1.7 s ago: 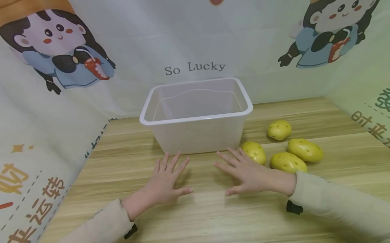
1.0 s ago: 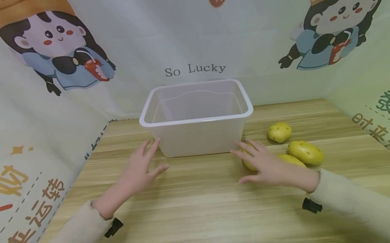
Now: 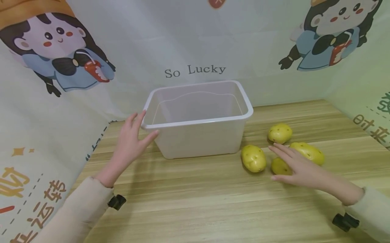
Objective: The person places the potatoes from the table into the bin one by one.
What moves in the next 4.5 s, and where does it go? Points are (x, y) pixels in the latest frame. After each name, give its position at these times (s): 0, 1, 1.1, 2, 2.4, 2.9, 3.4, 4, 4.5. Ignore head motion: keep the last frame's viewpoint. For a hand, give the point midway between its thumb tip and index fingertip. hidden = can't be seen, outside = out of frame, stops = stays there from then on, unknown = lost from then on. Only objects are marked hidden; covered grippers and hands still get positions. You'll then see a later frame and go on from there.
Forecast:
yellow potato: (285, 168) (287, 169) (287, 169) (287, 165) (288, 158) (286, 147) (286, 134) (284, 118) (278, 105)
right hand: (260, 158) (271, 165) (271, 166) (272, 162) (272, 156) (270, 145) (272, 132) (270, 118) (264, 106)

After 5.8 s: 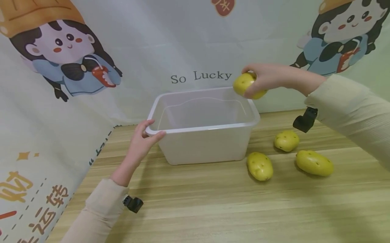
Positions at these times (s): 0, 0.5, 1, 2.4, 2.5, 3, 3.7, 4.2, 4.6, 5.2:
yellow potato: (249, 86) (240, 86) (234, 86) (221, 100) (220, 101) (218, 104) (179, 128) stops
right hand: (234, 88) (225, 88) (219, 88) (207, 100) (206, 101) (204, 103) (208, 89) (234, 81) (258, 90) (285, 110)

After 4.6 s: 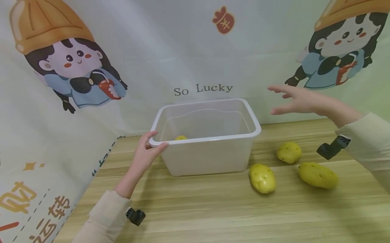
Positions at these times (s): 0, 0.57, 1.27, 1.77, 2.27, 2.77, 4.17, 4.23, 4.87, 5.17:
long yellow potato: (317, 175) (317, 175) (317, 175) (317, 175) (317, 175) (316, 175) (315, 159) (314, 157) (310, 140) (307, 134)
right hand: (259, 101) (285, 121) (295, 145) (295, 160) (294, 168) (294, 170) (292, 154) (291, 153) (287, 138) (284, 131)

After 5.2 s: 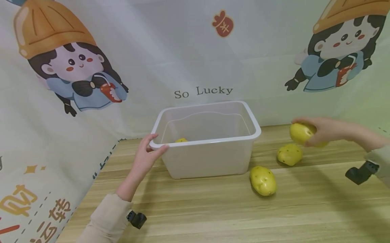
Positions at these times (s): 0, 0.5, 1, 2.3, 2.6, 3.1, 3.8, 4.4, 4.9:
long yellow potato: (308, 135) (302, 122) (293, 115) (261, 106) (254, 106) (248, 105) (235, 107) (229, 111) (223, 122)
right hand: (285, 133) (279, 122) (270, 115) (242, 108) (236, 107) (230, 106) (219, 108) (213, 112) (211, 112)

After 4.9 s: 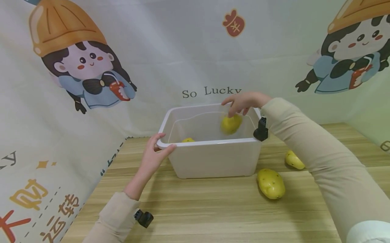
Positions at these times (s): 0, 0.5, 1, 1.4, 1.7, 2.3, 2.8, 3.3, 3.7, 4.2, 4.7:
right hand: (219, 112) (221, 109) (224, 106) (231, 109) (240, 116) (255, 141) (260, 152) (260, 167) (258, 175) (254, 179) (254, 180)

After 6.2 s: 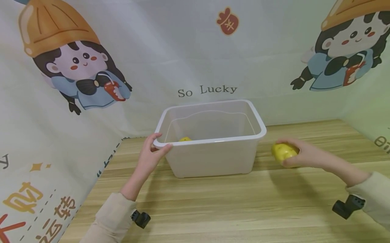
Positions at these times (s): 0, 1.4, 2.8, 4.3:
yellow potato: (286, 154) (270, 112) (235, 108) (203, 138)
right hand: (268, 151) (252, 111) (220, 109) (227, 105)

